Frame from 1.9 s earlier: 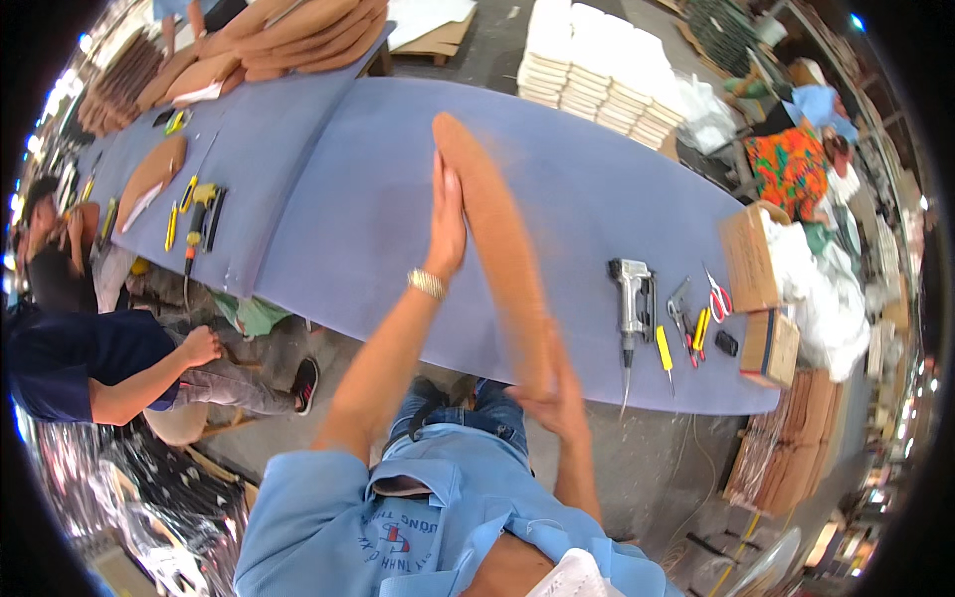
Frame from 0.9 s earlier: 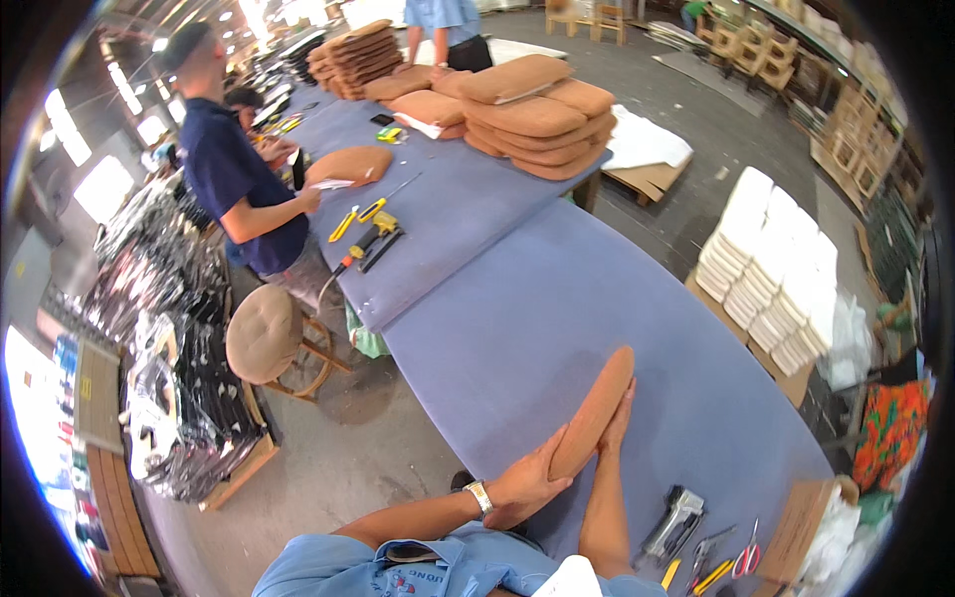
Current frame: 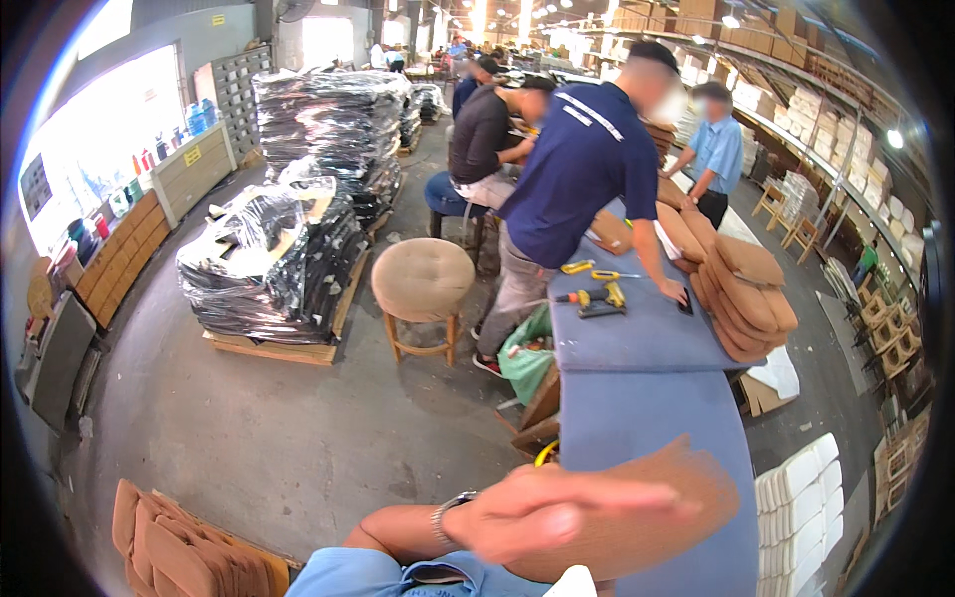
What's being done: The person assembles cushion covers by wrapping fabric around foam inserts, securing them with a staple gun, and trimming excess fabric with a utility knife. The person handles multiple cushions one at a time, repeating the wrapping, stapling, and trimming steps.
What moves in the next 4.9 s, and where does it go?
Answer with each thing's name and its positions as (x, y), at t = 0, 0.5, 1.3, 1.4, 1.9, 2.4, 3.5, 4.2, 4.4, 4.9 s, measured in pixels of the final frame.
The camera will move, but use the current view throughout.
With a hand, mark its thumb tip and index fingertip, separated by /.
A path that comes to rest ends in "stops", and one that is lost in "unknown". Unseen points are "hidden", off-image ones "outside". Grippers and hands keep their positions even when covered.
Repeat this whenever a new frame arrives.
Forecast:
brown upholstered cushion: (634, 515) (398, 403) (124, 343) (122, 359) (126, 404) (107, 534) outside outside stops
left hand: (588, 546)/(665, 507) (139, 523)/(141, 491) (73, 374)/(65, 347) (66, 374)/(66, 354) (149, 483)/(152, 481) (174, 591)/(181, 581) outside (223, 592)/outside (217, 563)/(235, 576) (359, 521)/(372, 517)
right hand: (660, 444)/(653, 427) (340, 234)/(361, 200) (102, 316)/(102, 310) (107, 337)/(107, 333) (124, 361)/(130, 358) (106, 446)/(115, 449) (153, 562)/(157, 563) (164, 540)/(164, 538) (168, 545)/(162, 547) (291, 562)/(294, 562)

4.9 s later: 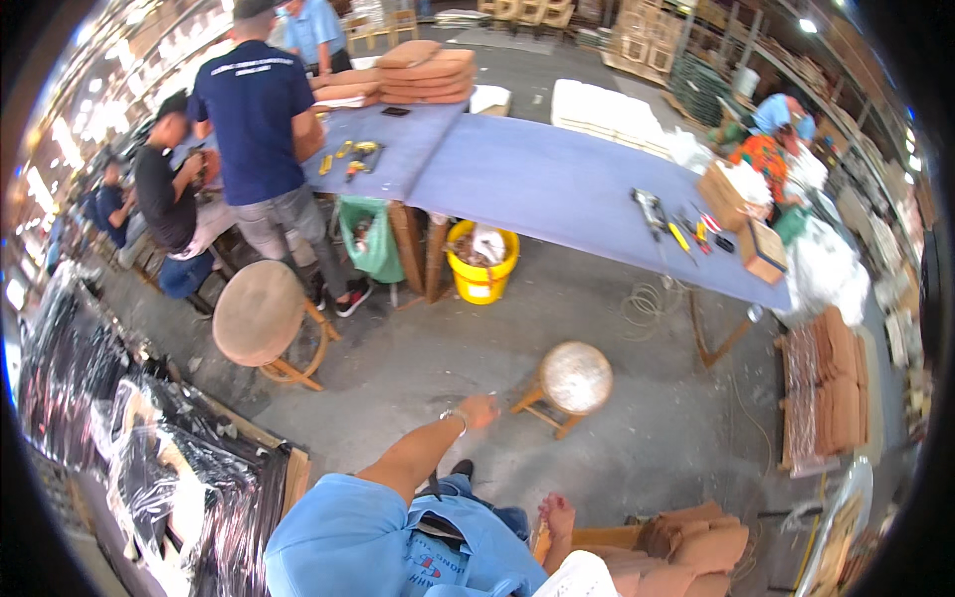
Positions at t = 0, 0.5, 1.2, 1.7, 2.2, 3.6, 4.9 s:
brown cushion with open white-lined edge: (407, 54) (407, 54) (407, 54) (407, 54) (417, 55) (527, 113) (556, 138)
left hand: (502, 419)/(497, 410) (435, 424)/(425, 425) (521, 61)/(496, 44) (496, 35)/(508, 28) (391, 78)/(395, 68) (537, 99)/(527, 89) (538, 190)/(523, 184)
right hand: (553, 498)/(552, 497) (552, 427)/(551, 430) (579, 225)/(576, 227) (520, 183)/(531, 180) (514, 194)/(531, 186) (620, 169)/(618, 170) (591, 102)/(584, 111)

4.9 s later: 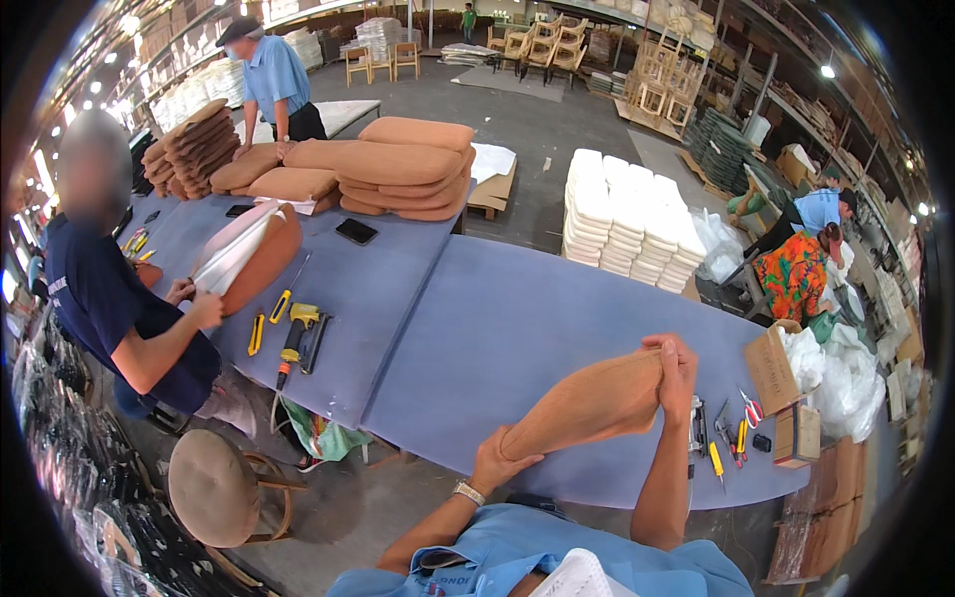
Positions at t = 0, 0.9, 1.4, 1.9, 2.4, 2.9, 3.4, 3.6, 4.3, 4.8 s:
brown cushion with open white-lined edge: (589, 403) (663, 416) (715, 364) (746, 349) (756, 352) (744, 368) (757, 358) (747, 355) (714, 303) (703, 271)
left hand: (543, 458)/(522, 429) (646, 400)/(617, 367) (686, 368)/(658, 339) (655, 388)/(632, 357) (671, 445)/(657, 397) (706, 465)/(700, 417) (709, 421)/(693, 383) (700, 376)/(675, 347) (664, 288)/(647, 293) (650, 299)/(640, 273)
right hand: (665, 337)/(646, 344) (658, 352)/(642, 358) (681, 317)/(669, 326) (710, 363)/(706, 355) (688, 396)/(689, 403) (709, 420)/(701, 423) (716, 376)/(710, 399) (697, 335)/(692, 363) (662, 259)/(658, 288) (653, 269)/(652, 288)

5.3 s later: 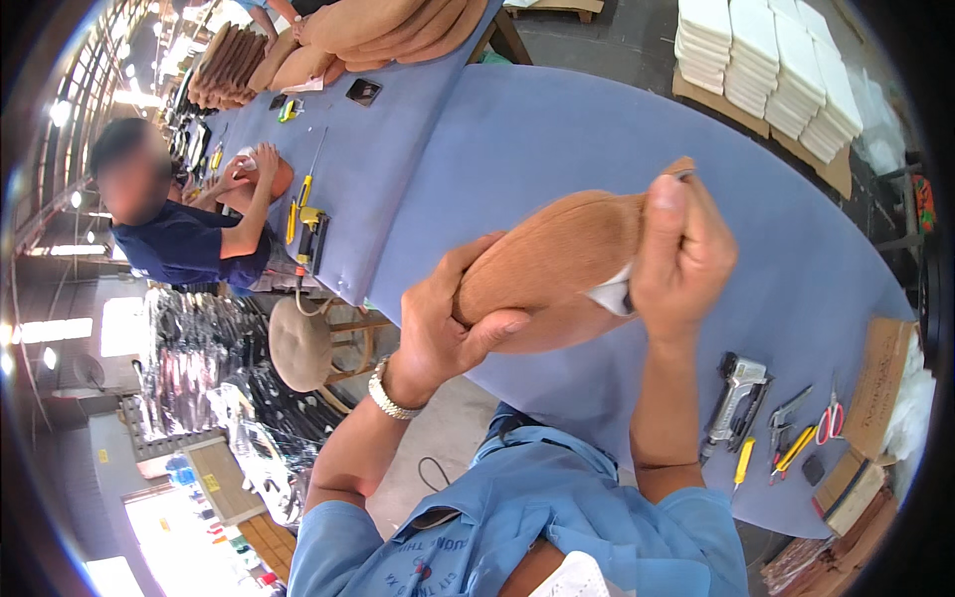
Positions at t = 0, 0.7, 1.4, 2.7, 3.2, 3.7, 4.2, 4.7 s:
brown cushion with open white-lined edge: (564, 269) (662, 274) (547, 353) (527, 349) (536, 405) (532, 402) (513, 403) (571, 355)
left hand: (536, 327)/(491, 234) (594, 327)/(583, 309) (389, 242)/(444, 259) (387, 336)/(405, 337) (320, 333)/(364, 346) (610, 286)/(587, 318) (554, 383)/(551, 370) (550, 417)/(541, 348)
right hand: (658, 176)/(659, 221) (802, 211)/(764, 233) (562, 368)/(563, 368) (669, 305)/(629, 304) (773, 384)/(745, 386) (570, 443)/(606, 379) (570, 405)/(597, 367) (643, 348)/(639, 310)

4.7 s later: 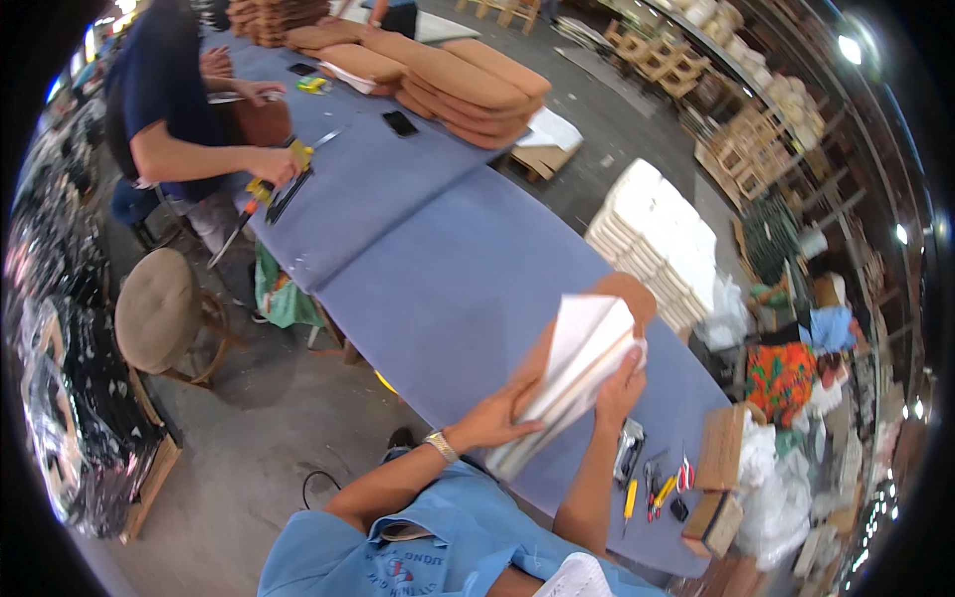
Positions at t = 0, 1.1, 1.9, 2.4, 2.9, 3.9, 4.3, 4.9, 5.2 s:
brown cushion with open white-lined edge: (575, 366) (604, 415) (596, 421) (591, 425) (609, 416) (636, 411) (642, 410) (631, 392) (618, 395)
left hand: (545, 417)/(539, 366) (600, 415)/(611, 401) (584, 412)/(570, 406) (591, 421)/(578, 417) (659, 370)/(644, 389) (645, 379)/(652, 374) (650, 372)/(645, 376) (634, 366)/(634, 372) (633, 346)/(634, 356)
right hand: (638, 350)/(621, 341) (648, 432)/(631, 426) (658, 422)/(643, 417) (646, 390)/(632, 392) (639, 392)/(630, 407) (654, 384)/(644, 398) (659, 384)/(646, 395) (638, 363)/(630, 361) (634, 360)/(627, 361)

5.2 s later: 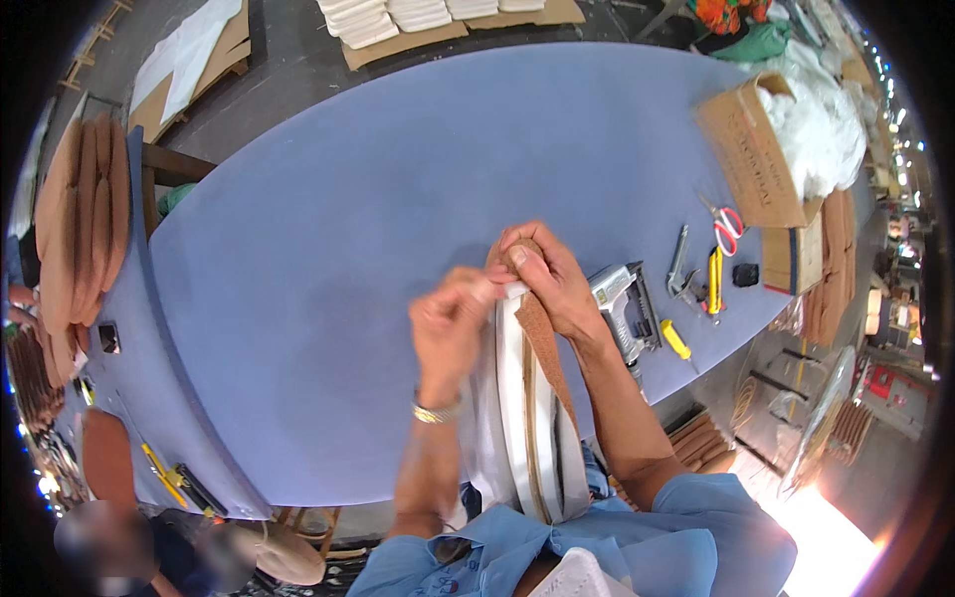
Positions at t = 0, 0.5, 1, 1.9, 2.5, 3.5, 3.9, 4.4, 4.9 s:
brown cushion with open white-lined edge: (530, 388) (510, 375) (513, 357) (507, 357) (512, 340) (515, 340) (504, 333) (508, 321) (508, 321)
silver pneumatic staple gun: (624, 309) (624, 309) (624, 309) (624, 309) (617, 301) (626, 345) (617, 340) (626, 310) (623, 301)
left hand: (478, 270)/(499, 264) (549, 175)/(575, 198) (528, 221)/(555, 244) (537, 247)/(555, 231) (538, 283)/(553, 226) (537, 292)/(554, 218) (534, 293)/(552, 217) (540, 274)/(558, 209) (541, 262)/(559, 207)
right hand: (510, 254)/(502, 248) (492, 280)/(519, 237) (524, 336)/(555, 274) (524, 305)/(528, 293) (611, 327)/(626, 273) (613, 371)/(590, 266) (615, 368)/(573, 271) (595, 333)/(578, 241) (599, 330)/(573, 230)

